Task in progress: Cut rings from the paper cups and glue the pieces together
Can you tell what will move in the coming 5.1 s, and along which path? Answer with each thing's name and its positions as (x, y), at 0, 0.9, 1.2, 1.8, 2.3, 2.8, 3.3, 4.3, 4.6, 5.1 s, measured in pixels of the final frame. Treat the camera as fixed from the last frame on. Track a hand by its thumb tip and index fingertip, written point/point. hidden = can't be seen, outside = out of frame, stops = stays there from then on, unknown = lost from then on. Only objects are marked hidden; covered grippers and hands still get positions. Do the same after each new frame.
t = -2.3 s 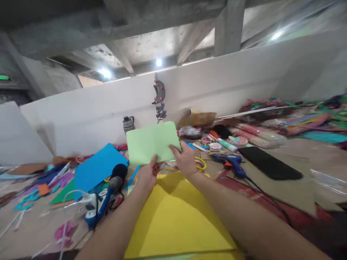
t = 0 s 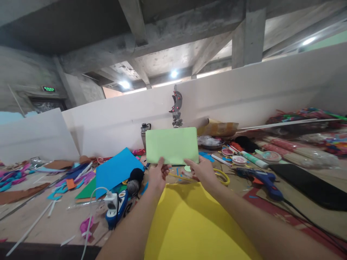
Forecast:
light green paper sheet: (172, 147) (174, 144) (173, 143) (176, 142) (173, 144) (172, 143) (175, 146) (157, 144) (176, 145) (182, 143)
left hand: (164, 156)/(163, 160) (160, 155)/(157, 157) (159, 155)/(156, 156) (161, 156)/(159, 157) (168, 159)/(166, 159) (174, 161)/(170, 159) (177, 162)/(173, 159) (163, 158)/(160, 158) (175, 161)/(173, 161) (158, 154)/(161, 158)
right hand: (185, 158)/(187, 160) (186, 157)/(189, 159) (187, 157)/(189, 158) (188, 155)/(191, 156) (188, 155)/(190, 156) (187, 156)/(189, 155) (179, 162)/(184, 167) (191, 150)/(192, 151) (183, 160)/(187, 163) (187, 157)/(191, 161)

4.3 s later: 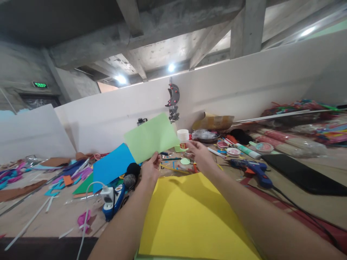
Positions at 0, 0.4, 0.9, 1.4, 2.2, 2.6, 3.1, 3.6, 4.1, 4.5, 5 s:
light green paper sheet: (152, 138) (171, 139) (177, 136) (167, 142) (165, 149) (157, 148) (171, 156) (173, 147) (174, 147) stops
left hand: (158, 152)/(155, 152) (170, 155)/(168, 155) (153, 149)/(157, 152) (157, 150)/(155, 147) (158, 151)/(157, 146) (155, 151)/(152, 146) (163, 155)/(165, 152) (167, 156)/(169, 150) (169, 155)/(168, 149) (169, 155)/(170, 151) (174, 159)/(173, 155)
right hand: (185, 143)/(187, 145) (177, 153)/(182, 156) (181, 150)/(186, 154) (181, 149)/(182, 150) (178, 155)/(179, 155) (181, 151)/(179, 143) (179, 160)/(176, 158) (181, 152)/(183, 152) (181, 150)/(184, 152) (183, 148)/(186, 150) (184, 149)/(189, 150)

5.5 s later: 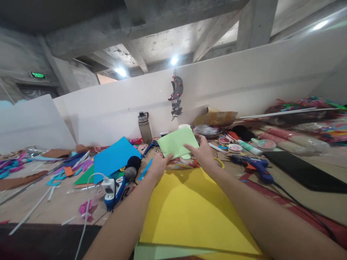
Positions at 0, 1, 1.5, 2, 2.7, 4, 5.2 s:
light green paper sheet: (178, 143) (178, 139) (176, 141) (173, 146) (175, 150) (181, 156) (179, 154)
left hand: (176, 154)/(175, 149) (176, 147)/(172, 140) (170, 143)/(167, 137) (170, 145)/(167, 140) (169, 145)/(169, 144) (173, 145)/(175, 147) (172, 146)/(173, 147)
right hand: (184, 144)/(191, 137) (183, 146)/(186, 144) (184, 144)/(184, 143) (181, 147)/(180, 146) unknown

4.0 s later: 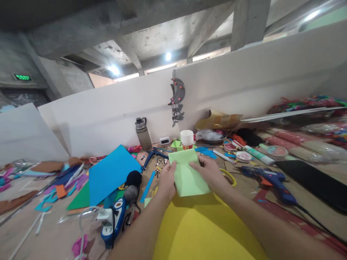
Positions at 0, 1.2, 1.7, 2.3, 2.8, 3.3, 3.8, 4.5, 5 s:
light green paper sheet: (188, 173) (185, 170) (184, 171) (186, 159) (176, 160) (176, 160) (175, 160) (174, 162) (178, 165)
right hand: (190, 163)/(188, 162) (193, 156)/(186, 158) (186, 164)/(182, 159) (199, 157)/(198, 154) (192, 163)/(191, 155) (190, 162)/(188, 159) (191, 160)/(190, 160) (193, 157)/(193, 161) (190, 161)/(193, 167)

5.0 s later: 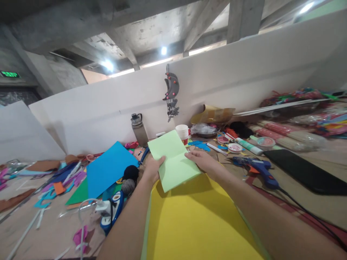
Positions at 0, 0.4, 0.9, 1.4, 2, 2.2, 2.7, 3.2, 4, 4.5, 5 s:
light green paper sheet: (172, 159) (176, 161) (178, 163) (178, 163) (179, 161) (179, 161) (178, 160) (180, 167) (178, 159) stops
left hand: (166, 156)/(165, 151) (166, 153)/(166, 151) (168, 154)/(169, 153) (166, 154)/(168, 153) (172, 158)/(171, 155) (172, 158)/(171, 155) (173, 159)/(172, 155) (168, 159)/(169, 156) (168, 157)/(168, 155) (168, 155)/(170, 156) (167, 154)/(167, 156)
right hand: (184, 154)/(186, 160) (185, 156)/(190, 161) (188, 155)/(188, 160) (189, 154)/(193, 161) (189, 153)/(190, 158) (188, 154)/(189, 157) (188, 153)/(186, 153) (188, 157)/(186, 153) (187, 154)/(184, 151) (186, 154)/(184, 155) (187, 157)/(185, 159)

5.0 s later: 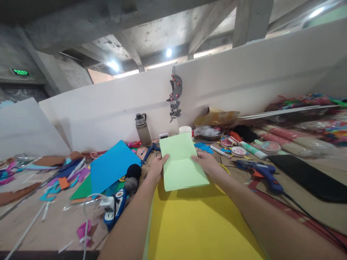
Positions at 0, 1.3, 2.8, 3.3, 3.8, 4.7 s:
light green paper sheet: (182, 160) (182, 186) (189, 204) (192, 210) stops
left hand: (170, 154)/(170, 156) (169, 162)/(165, 159) (181, 176)/(178, 174) (191, 215)/(188, 198) (203, 211)/(196, 204) (208, 203)/(203, 204)

